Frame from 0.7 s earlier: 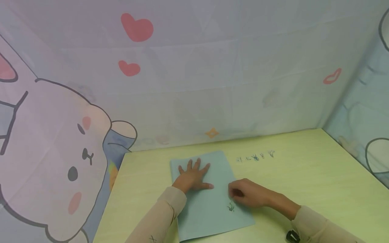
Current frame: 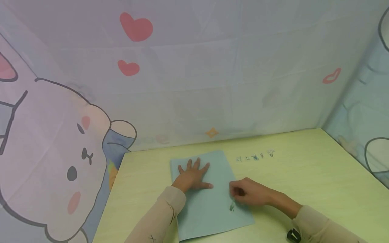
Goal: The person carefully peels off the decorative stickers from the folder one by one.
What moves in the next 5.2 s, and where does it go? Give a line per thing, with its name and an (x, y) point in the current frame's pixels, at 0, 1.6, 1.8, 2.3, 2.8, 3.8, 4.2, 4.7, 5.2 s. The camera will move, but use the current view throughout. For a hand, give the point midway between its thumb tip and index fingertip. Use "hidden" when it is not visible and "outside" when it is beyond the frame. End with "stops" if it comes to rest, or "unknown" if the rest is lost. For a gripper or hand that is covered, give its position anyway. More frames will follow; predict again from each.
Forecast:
green leafy plant sticker: (232, 206) (236, 199) (236, 194) (235, 183) (240, 175) (245, 173) stops
right hand: (230, 193) (231, 184) (229, 180) (232, 170) (235, 163) (240, 164) stops

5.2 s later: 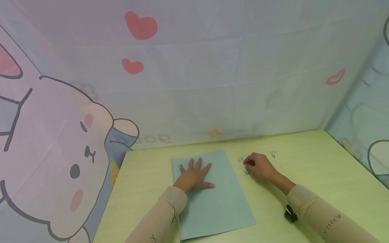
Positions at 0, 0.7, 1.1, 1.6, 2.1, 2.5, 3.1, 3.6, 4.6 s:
light blue folder: (211, 192) (211, 192) (211, 192) (211, 192) (211, 192) (211, 192) (212, 192) (209, 188) (203, 168)
right hand: (241, 162) (241, 162) (241, 160) (235, 161) (227, 166) (219, 175) (216, 188) (215, 189) (212, 167)

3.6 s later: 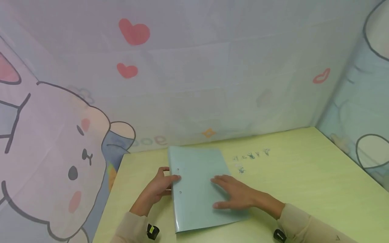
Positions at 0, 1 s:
light blue folder: (205, 187) (198, 166)
left hand: (175, 169) (187, 142)
right hand: (211, 187) (206, 165)

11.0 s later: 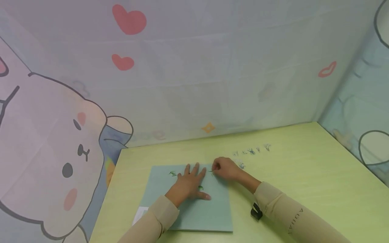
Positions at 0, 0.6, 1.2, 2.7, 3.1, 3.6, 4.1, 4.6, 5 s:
pale green sprig sticker: (212, 171) (212, 171) (212, 172) (218, 172) (223, 169) (231, 163) (240, 159) (245, 160) (250, 162)
right hand: (212, 168) (212, 168) (213, 167) (216, 167) (221, 163) (229, 159) (236, 154) (241, 152) (246, 155)

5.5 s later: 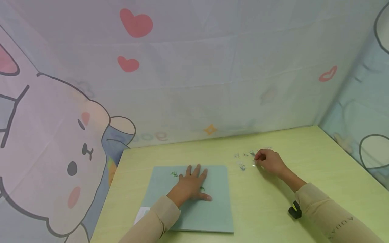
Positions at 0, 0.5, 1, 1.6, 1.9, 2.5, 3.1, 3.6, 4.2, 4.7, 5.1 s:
light blue folder: (187, 197) (187, 197) (187, 197) (187, 197) (187, 197) (188, 196) (195, 198) stops
right hand: (250, 159) (249, 160) (247, 159) (237, 160) (225, 167) (216, 178) (219, 178) (216, 176) stops

